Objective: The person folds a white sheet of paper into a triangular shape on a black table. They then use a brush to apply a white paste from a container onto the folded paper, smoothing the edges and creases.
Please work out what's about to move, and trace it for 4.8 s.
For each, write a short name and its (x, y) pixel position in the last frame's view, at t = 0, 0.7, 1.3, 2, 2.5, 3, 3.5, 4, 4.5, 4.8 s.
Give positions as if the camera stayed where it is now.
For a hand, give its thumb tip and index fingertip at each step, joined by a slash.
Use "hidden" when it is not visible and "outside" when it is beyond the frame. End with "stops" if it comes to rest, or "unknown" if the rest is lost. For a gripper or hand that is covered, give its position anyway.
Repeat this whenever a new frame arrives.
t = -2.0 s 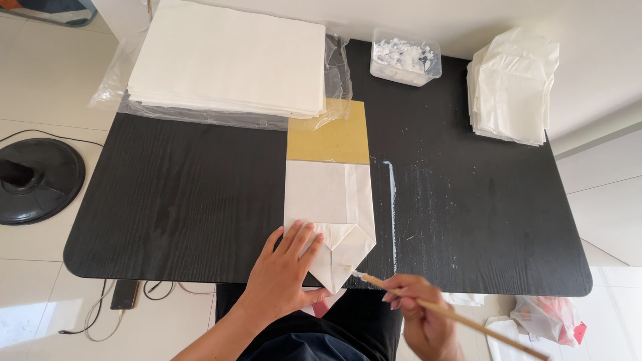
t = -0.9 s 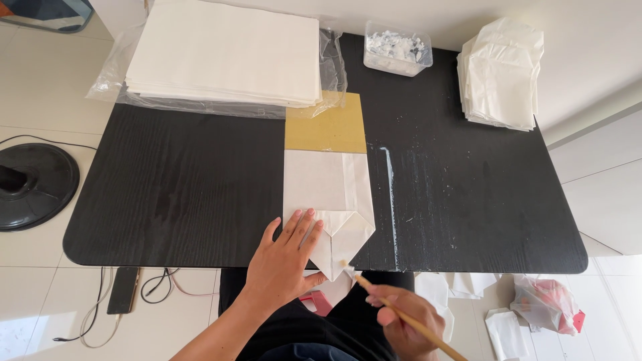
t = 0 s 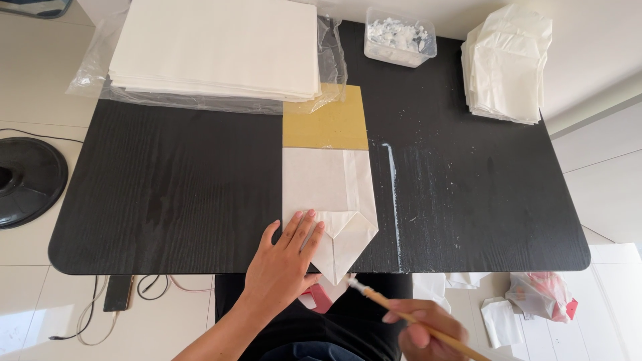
wooden-handled paste brush: (416, 322) (438, 312) (443, 301) (432, 300) (461, 307) (452, 314) (436, 316) (463, 288) (436, 261) (474, 269)
right hand: (413, 336)/(416, 318) (419, 315)/(413, 294) (410, 305)/(393, 283) (404, 301)/(393, 284) (431, 307)/(418, 295) (420, 315)/(408, 303) (399, 315)/(397, 290) (438, 277)/(422, 281) (418, 253)/(405, 257) (455, 259)/(439, 262)

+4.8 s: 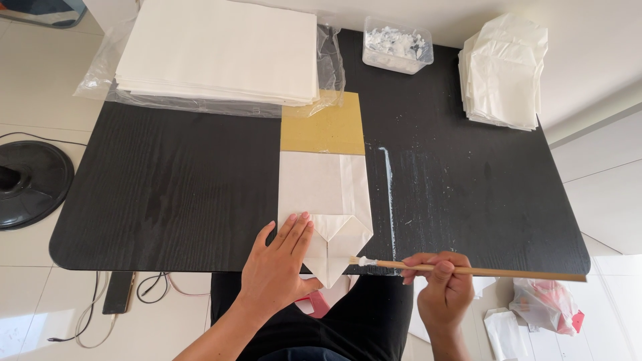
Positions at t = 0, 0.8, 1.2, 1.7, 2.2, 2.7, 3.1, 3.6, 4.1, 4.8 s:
wooden-handled paste brush: (465, 271) (408, 328) (412, 291) (455, 323) (426, 273) (461, 310) (379, 329) (396, 316) (444, 308) (452, 275)
right hand: (447, 260)/(432, 264) (395, 327)/(389, 316) (380, 284)/(372, 280) (422, 312)/(409, 311) (405, 271)/(391, 270) (434, 296)/(424, 291) (384, 340)/(382, 329) (380, 311)/(378, 302) (416, 298)/(401, 296) (430, 267)/(418, 269)

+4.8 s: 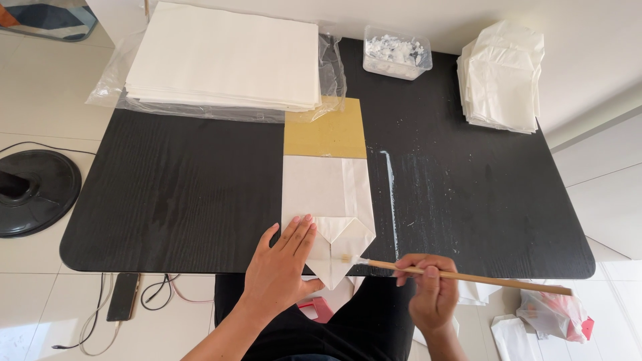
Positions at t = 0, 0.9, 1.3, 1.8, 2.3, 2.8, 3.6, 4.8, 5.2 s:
wooden-handled paste brush: (453, 276) (460, 269) (433, 262) (470, 272) (448, 266) (435, 261) (444, 272) (451, 275) (471, 278)
right hand: (432, 267)/(419, 270) (433, 262)/(420, 265) (408, 258)/(395, 261) (435, 263)/(421, 266) (415, 262)/(403, 265) (406, 258)/(394, 261) (415, 269)/(403, 272) (432, 274)/(419, 277) (450, 274)/(438, 276)

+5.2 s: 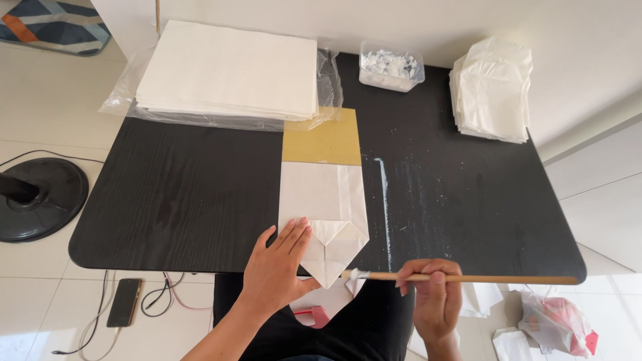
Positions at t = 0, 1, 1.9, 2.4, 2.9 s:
wooden-handled paste brush: (457, 278) (409, 80) (399, 81) stops
folded white paper bag: (323, 216) (323, 220) (325, 212) (314, 231) (311, 239)
yellow template board: (321, 138) (321, 138) (321, 138) (319, 154) (324, 152)
left hand: (325, 277)/(308, 227) (330, 259)/(316, 227) (326, 244)/(326, 245) (316, 286)/(325, 256) (315, 298)/(320, 265)
right hand: (437, 274)/(425, 276) (402, 74)/(398, 70) (404, 119)/(430, 97) (334, 155)/(349, 136) (342, 127)/(356, 118)

